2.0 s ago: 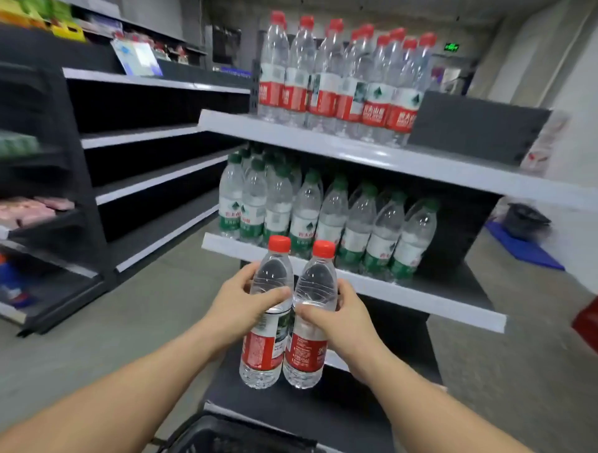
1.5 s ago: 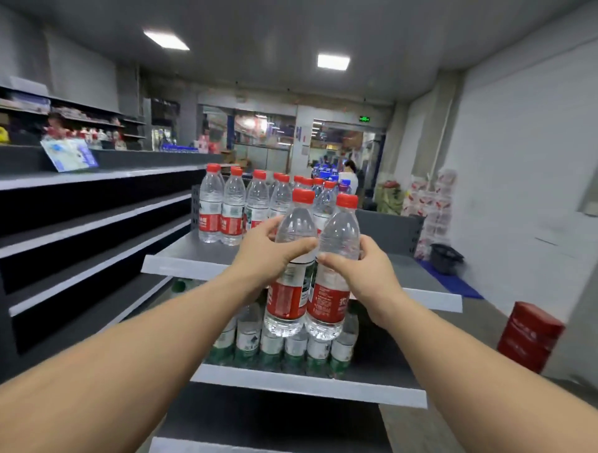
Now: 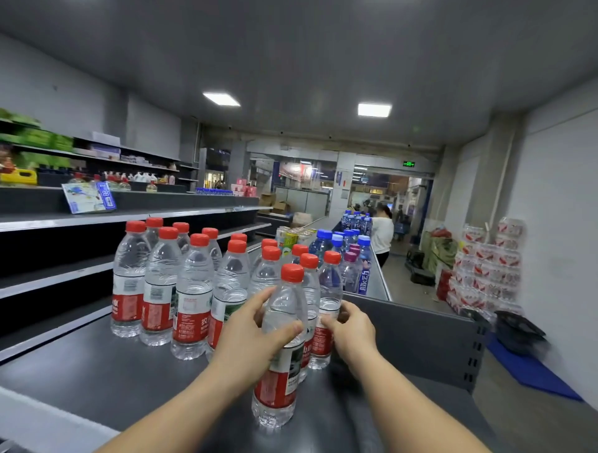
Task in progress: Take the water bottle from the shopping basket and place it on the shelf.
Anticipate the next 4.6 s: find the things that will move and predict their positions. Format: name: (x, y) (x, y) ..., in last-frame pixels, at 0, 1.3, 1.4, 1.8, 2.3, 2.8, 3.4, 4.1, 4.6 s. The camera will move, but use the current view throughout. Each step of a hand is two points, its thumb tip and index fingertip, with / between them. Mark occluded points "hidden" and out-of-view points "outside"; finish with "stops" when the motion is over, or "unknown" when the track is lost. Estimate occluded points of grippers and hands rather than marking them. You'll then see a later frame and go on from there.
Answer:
red-capped water bottle: (280, 347) (301, 320) (301, 319) (294, 306) stops
red-capped water bottle: (325, 308) (358, 318) (356, 318) (362, 313) stops
left hand: (303, 322)/(279, 278) (298, 345)/(300, 343) (290, 355)/(289, 350) (268, 389)/(269, 376) outside outside outside outside outside
right hand: (320, 317)/(328, 304) (347, 343)/(355, 327) (346, 346)/(351, 334) (334, 367)/(331, 373) outside outside outside unknown

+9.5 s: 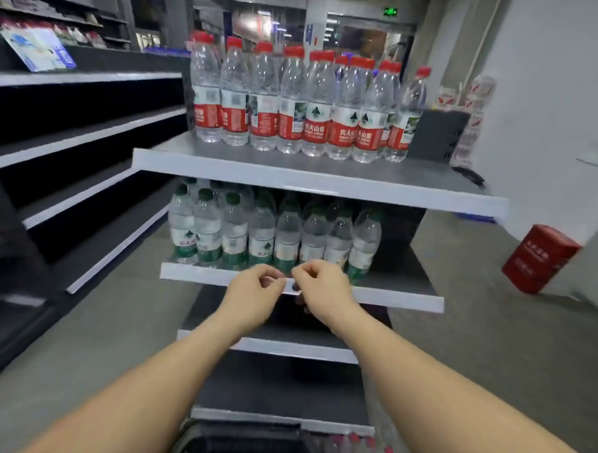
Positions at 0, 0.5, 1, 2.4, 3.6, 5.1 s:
red-capped water bottle: hidden outside outside outside outside (182, 63)
red-capped water bottle: hidden outside outside outside outside (240, 82)
left hand: (282, 278)/(285, 279) outside outside outside (221, 445)/(217, 426) (210, 42)/(181, 14)
right hand: (295, 270)/(291, 284) outside outside outside outside/(245, 449) (202, 66)/(234, 54)

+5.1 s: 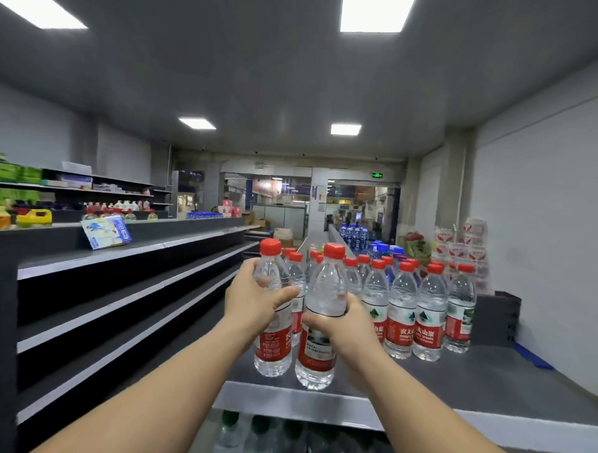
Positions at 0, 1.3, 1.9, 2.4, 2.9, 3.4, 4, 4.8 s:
red-capped water bottle: (322, 318) (305, 313) (303, 308) (297, 304) stops
left hand: (300, 291)/(275, 268) (286, 323)/(266, 297) (293, 307)/(261, 287) (382, 342)/(375, 352) outside outside outside outside
right hand: (296, 317)/(318, 295) (283, 331)/(313, 331) (292, 327)/(318, 324) (386, 363)/(389, 376) outside outside outside outside

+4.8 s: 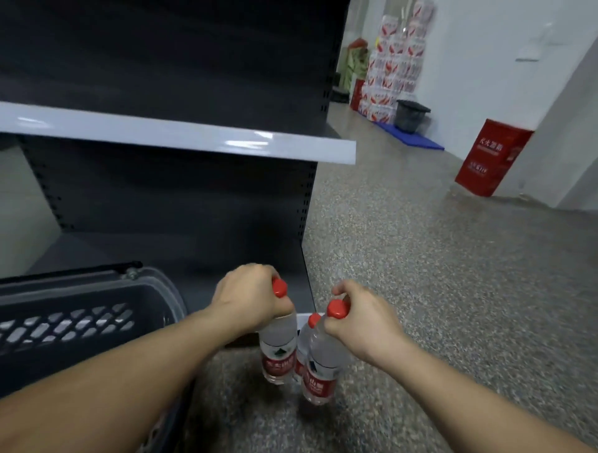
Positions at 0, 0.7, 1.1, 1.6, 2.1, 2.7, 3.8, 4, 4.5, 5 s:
red-capped water bottle: (326, 353) hidden hidden hidden hidden outside hidden hidden hidden hidden

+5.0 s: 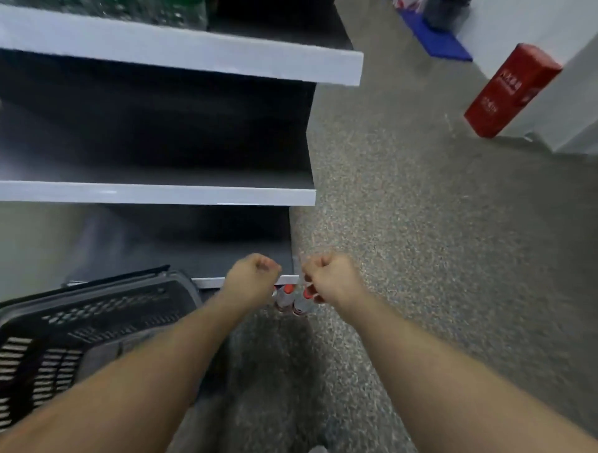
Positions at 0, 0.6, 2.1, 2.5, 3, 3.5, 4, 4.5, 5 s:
red-capped water bottle: (236, 308) (271, 299) hidden hidden hidden hidden hidden hidden hidden
left hand: (278, 265)/(279, 271) (273, 292)/(267, 277) unknown
right hand: (302, 263)/(302, 278) (285, 290)/(289, 279) unknown

